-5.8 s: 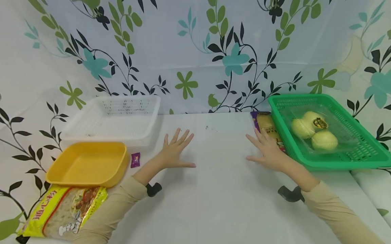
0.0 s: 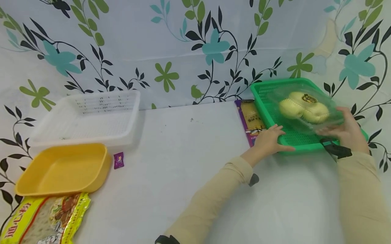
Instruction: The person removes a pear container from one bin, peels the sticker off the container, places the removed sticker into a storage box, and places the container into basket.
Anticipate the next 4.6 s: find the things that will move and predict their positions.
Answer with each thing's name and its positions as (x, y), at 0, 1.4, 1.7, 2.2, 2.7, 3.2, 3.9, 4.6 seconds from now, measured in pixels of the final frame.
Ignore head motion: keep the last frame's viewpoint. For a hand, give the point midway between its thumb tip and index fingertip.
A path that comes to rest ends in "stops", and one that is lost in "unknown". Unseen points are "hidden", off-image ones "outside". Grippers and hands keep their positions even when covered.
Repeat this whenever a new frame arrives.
clear plastic container of pears: hidden (289, 113) (277, 121) (268, 126) (251, 128) (230, 133) (205, 144) (196, 153)
left hand: (286, 142) (236, 117) (230, 118) (227, 121) (211, 125) (196, 137) (174, 153) (167, 160)

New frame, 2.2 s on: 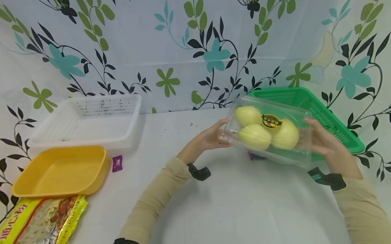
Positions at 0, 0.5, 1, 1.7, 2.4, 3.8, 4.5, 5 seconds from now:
clear plastic container of pears: (267, 131) (250, 134) (230, 138) (205, 149) (196, 157) (200, 158) stops
black and gold sticker with white back: (271, 122) (271, 122) (271, 122) (271, 122) (271, 122) (271, 122) (271, 122) (199, 153)
left hand: (227, 127) (211, 129) (196, 141) (174, 157) (167, 164) stops
right hand: (294, 123) (277, 125) (256, 126) (226, 134) (220, 142) (216, 126) (197, 142) (197, 149)

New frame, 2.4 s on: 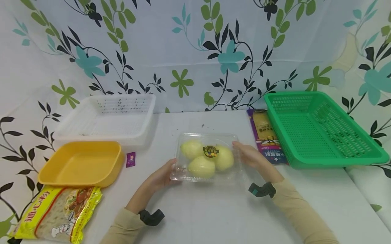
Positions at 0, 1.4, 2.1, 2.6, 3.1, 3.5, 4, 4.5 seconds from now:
right hand: (231, 143) (229, 127) (209, 142) (208, 149) (206, 155) (206, 154) (208, 153) (209, 152)

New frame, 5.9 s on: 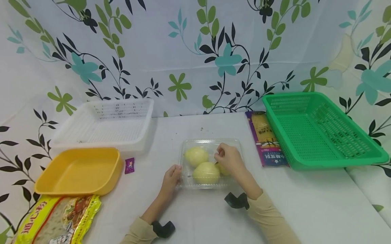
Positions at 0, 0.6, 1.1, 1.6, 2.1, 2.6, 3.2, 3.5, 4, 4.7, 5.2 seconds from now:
black and gold sticker with white back: (219, 155) (221, 153) (221, 154) (223, 154) (225, 153) (225, 153) (223, 150) (216, 152) (209, 144) (194, 125) (177, 121)
right hand: (213, 154) (216, 153) (219, 152) (224, 150) (227, 150) (228, 149) (225, 144) (217, 146) (211, 137) (196, 122) (181, 118)

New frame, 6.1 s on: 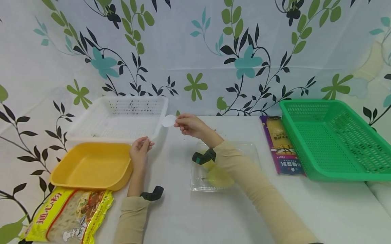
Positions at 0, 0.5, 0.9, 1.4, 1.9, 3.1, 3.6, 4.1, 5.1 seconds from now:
black and gold sticker with white back: (169, 121) (157, 124) (153, 127) (150, 131) (149, 132) hidden hidden hidden hidden
left hand: (145, 138) (145, 138) (144, 138) (137, 138) (135, 139) (135, 139) (135, 139) (137, 138) (169, 139)
right hand: (173, 120) (160, 123) (157, 128) (154, 131) (153, 131) (149, 131) (154, 126) (167, 124) (217, 132)

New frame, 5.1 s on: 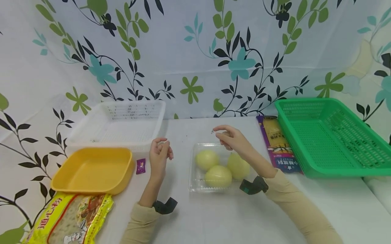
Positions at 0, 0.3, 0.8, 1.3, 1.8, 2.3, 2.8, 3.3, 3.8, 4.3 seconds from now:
clear plastic container of pears: (223, 168) (223, 168) (223, 168) (223, 168) (223, 168) (223, 167) (223, 167) (222, 167) (206, 147) (176, 127)
left hand: (165, 141) (170, 143) (180, 148) (188, 154) (188, 156) (188, 159) (189, 161) (187, 161) (167, 143) (138, 124)
right hand: (212, 133) (234, 136) (251, 145) (254, 155) (254, 157) (253, 160) (251, 165) (252, 164) (237, 146) (207, 125)

